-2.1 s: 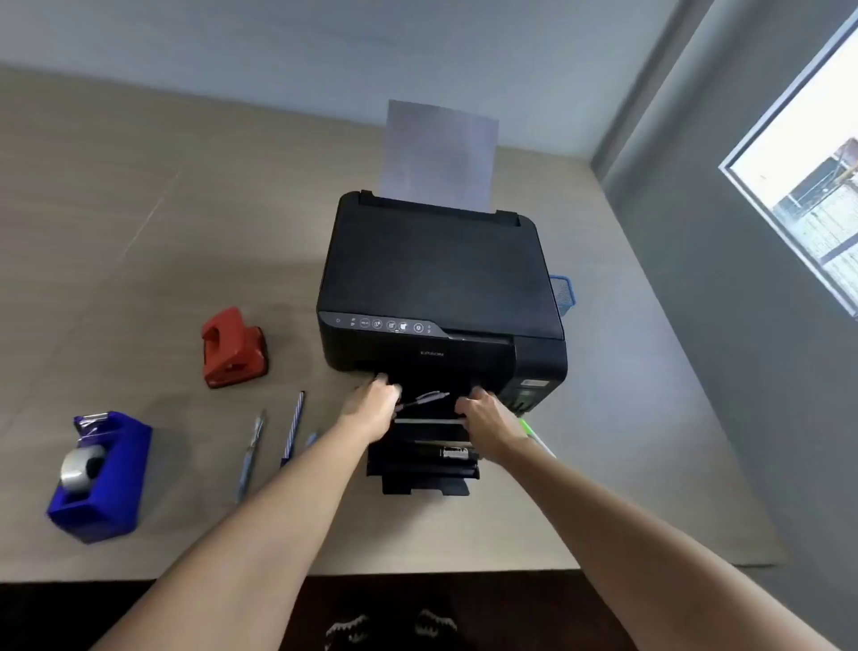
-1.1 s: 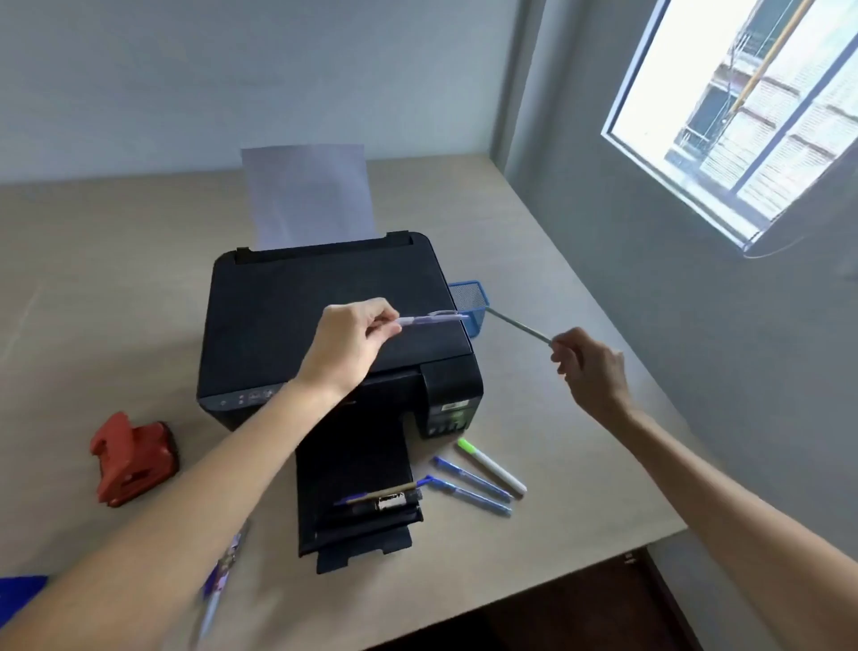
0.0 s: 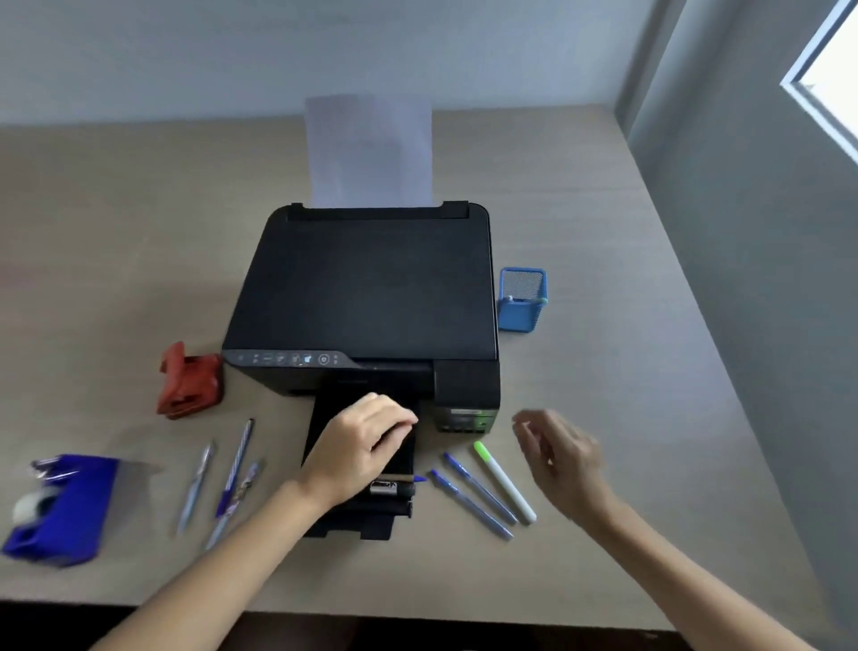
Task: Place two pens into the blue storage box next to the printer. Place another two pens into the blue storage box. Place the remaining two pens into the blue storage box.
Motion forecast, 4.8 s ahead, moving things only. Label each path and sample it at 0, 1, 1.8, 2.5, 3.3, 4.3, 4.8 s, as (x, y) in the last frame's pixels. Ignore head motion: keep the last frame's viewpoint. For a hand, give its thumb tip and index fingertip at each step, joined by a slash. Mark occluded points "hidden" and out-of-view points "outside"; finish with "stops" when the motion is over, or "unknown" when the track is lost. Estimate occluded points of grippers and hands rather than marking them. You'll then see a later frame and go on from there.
black marker with white label: (379, 490) (371, 449) (524, 297) (516, 294) stops
wooden pencil with blue cap: (395, 478) (491, 479) (542, 293) (532, 298) (532, 298) (532, 298) hidden
blue-capped ballpoint pen: (471, 505) (471, 505) (471, 505) (471, 505) (446, 543) hidden hidden
green-capped highlighter and blue pen: (495, 485) (495, 485) (495, 485) (495, 485) (466, 467) (565, 262) (533, 293)
left hand: (403, 422)/(409, 423) (323, 454)/(332, 438) (501, 283)/(508, 282) (451, 509)/(461, 498) (435, 544)/(423, 540) (499, 253)/(515, 255) (480, 248)/(484, 241)
right hand: (528, 423)/(522, 423) (525, 489)/(526, 496) (564, 286)/(558, 291) (492, 461)/(505, 461) (477, 476)/(481, 463) (552, 264)/(549, 262) (548, 226)/(542, 223)

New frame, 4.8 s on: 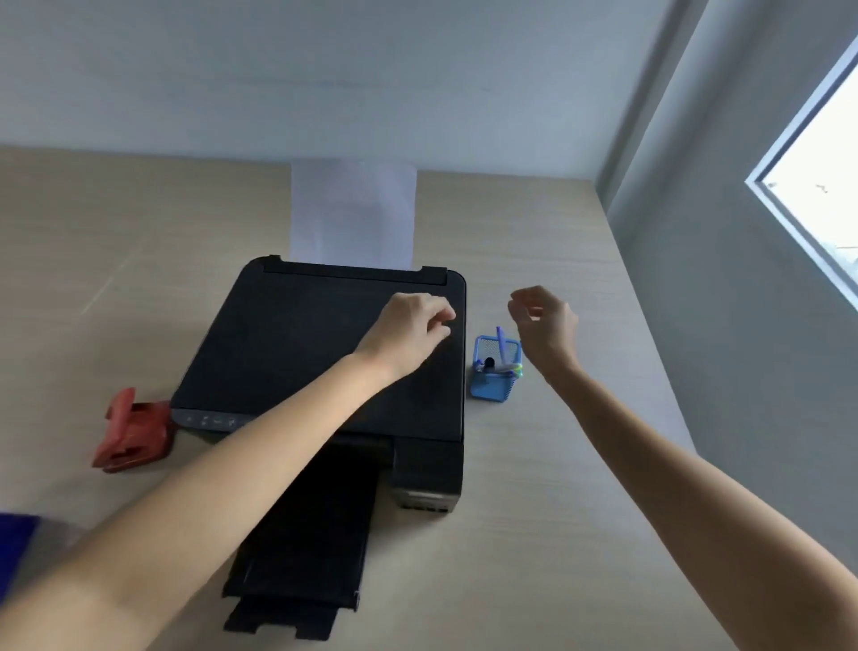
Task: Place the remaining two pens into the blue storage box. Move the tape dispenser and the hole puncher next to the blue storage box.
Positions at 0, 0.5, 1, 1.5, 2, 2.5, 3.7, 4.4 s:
pair of light and dark blue pens: (133, 553) (133, 553) (133, 553) (161, 514) (102, 426) (475, 328) hidden hidden
patterned pen: (149, 593) (149, 593) (149, 593) (177, 573) (289, 411) (522, 339) hidden hidden
blue tape dispenser: (13, 548) (13, 548) (13, 548) (13, 548) (13, 548) (13, 548) (13, 548) outside
left hand: (443, 326)/(448, 318) (87, 521)/(93, 519) (98, 546)/(109, 556) (135, 532)/(147, 518) (84, 444)/(93, 460) (455, 333)/(467, 325) (374, 313)/(373, 300) outside
right hand: (514, 306)/(509, 302) (163, 428)/(153, 424) (162, 569)/(158, 576) (170, 526)/(168, 549) (315, 387)/(314, 384) (551, 329)/(543, 324) (441, 281)/(429, 285) (67, 433)/(90, 417)

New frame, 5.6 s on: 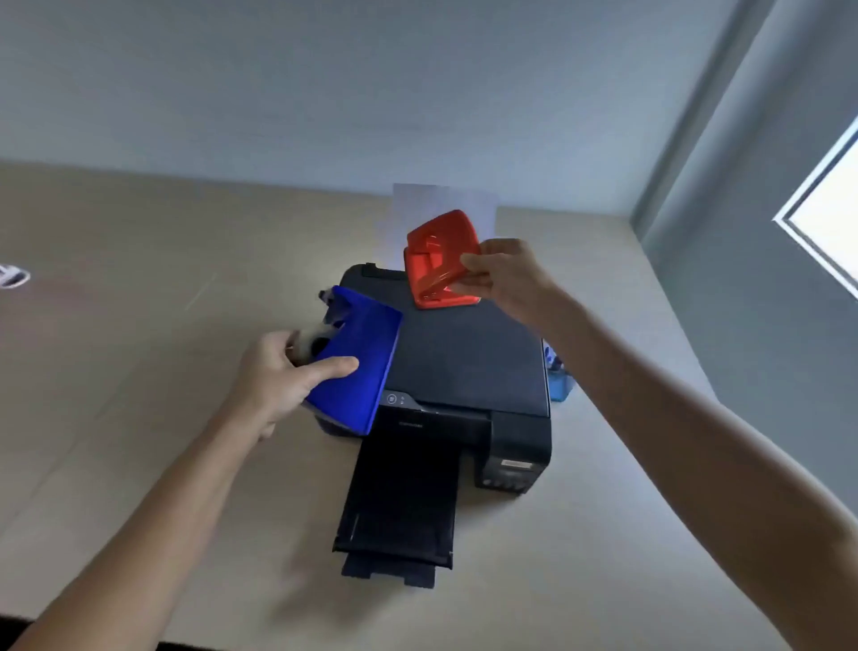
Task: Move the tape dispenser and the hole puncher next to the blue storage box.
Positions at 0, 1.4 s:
blue tape dispenser: (351, 358) (586, 395)
red hole puncher: (442, 260) (617, 390)
left hand: (361, 366)/(339, 364) (592, 423)/(566, 403)
right hand: (461, 266)/(473, 266) (629, 395)/(634, 392)

